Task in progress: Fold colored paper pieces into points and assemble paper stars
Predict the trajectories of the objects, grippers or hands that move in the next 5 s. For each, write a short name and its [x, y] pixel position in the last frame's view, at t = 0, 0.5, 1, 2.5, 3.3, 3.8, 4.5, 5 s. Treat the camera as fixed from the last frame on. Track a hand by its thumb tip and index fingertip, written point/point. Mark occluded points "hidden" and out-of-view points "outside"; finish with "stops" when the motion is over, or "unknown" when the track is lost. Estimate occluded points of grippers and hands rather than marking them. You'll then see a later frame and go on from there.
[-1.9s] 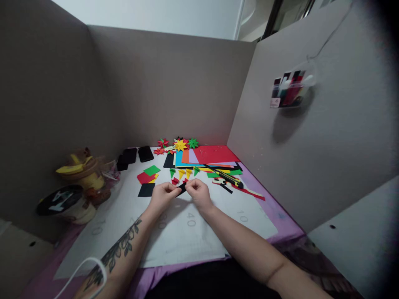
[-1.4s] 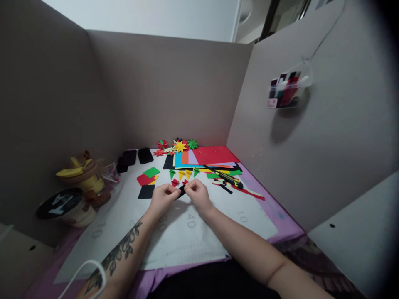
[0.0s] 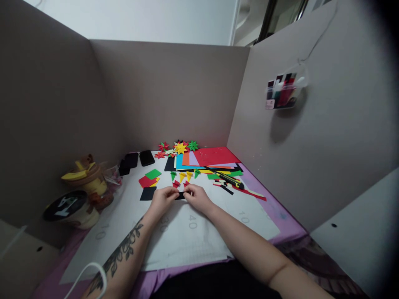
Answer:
left hand: [179, 194]/[179, 194] [181, 197]/[183, 194] [182, 197]/[182, 194] [174, 192]/[170, 186] [176, 192]/[180, 190] [176, 191]/[181, 189] [181, 198]/[183, 187] [176, 200]/[176, 192]
right hand: [186, 194]/[184, 196] [185, 192]/[184, 195] [184, 194]/[183, 198] [186, 191]/[188, 180] [186, 191]/[188, 185] [185, 194]/[184, 184] [186, 192]/[187, 187] [187, 203]/[181, 205]

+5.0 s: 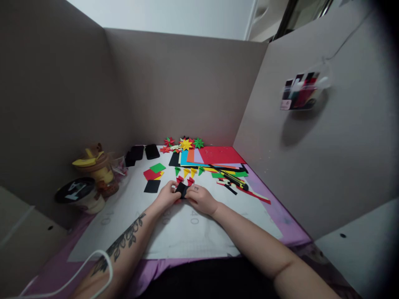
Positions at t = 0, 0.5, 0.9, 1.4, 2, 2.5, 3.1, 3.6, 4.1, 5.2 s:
black paper square: [181, 190] [192, 195] [190, 195] [189, 194] [188, 193] [188, 194] [189, 194] [191, 195] stops
left hand: [179, 194]/[180, 187] [187, 204]/[194, 207] [188, 205]/[195, 207] [190, 205]/[193, 205] [184, 204]/[195, 200] [189, 208]/[193, 204] [185, 206]/[191, 203] [187, 197]/[189, 199] [190, 195]/[187, 198] [189, 194]/[188, 195]
right hand: [190, 199]/[184, 200] [198, 200]/[196, 203] [197, 195]/[196, 198] [195, 195]/[195, 196] [194, 195]/[195, 197] [193, 195]/[195, 194] [198, 199]/[191, 201] [198, 205]/[191, 204] stops

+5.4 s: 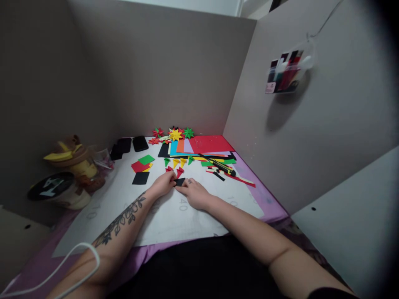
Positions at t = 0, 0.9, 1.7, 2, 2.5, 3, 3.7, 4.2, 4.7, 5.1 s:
black paper square: [180, 182] [180, 181] [178, 183] [178, 179] [186, 186] [186, 176] stops
left hand: [174, 183]/[175, 181] [175, 185]/[177, 184] [171, 183]/[177, 182] [174, 175]/[178, 178] [181, 182]/[181, 180] [180, 180]/[182, 175] [183, 177]/[179, 179] [184, 180]/[181, 178] [181, 180]/[182, 179] [181, 179]/[181, 180]
right hand: [185, 193]/[175, 189] [186, 193]/[179, 192] [190, 190]/[181, 189] [188, 184]/[183, 183] [190, 181]/[187, 178] [192, 178]/[189, 175] [190, 176]/[196, 180] [189, 177]/[191, 178] stops

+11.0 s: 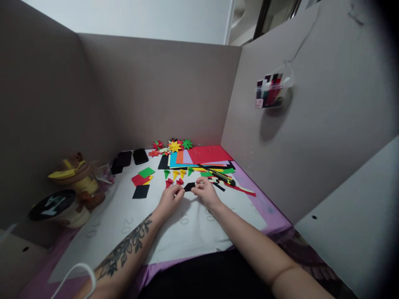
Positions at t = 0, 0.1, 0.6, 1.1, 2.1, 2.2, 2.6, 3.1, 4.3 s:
right hand: [194, 187]/[199, 181] [198, 183]/[202, 178] [188, 190]/[190, 190] [195, 184]/[196, 185] [193, 184]/[190, 185] [193, 185]/[190, 184] [193, 184]/[190, 185] [191, 188]/[189, 186] [193, 194]/[187, 187]

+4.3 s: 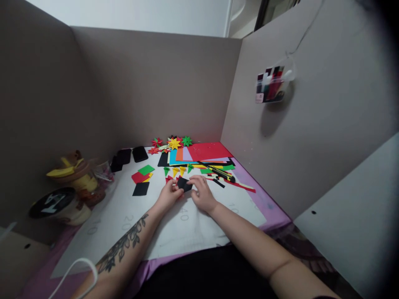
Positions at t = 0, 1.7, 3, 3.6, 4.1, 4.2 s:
black paper square: [184, 184] [183, 194] stops
right hand: [193, 191]/[187, 185] [187, 192]/[187, 195] [185, 190]/[186, 192] [185, 189]/[186, 192] [185, 189]/[186, 189] [185, 188]/[187, 186]

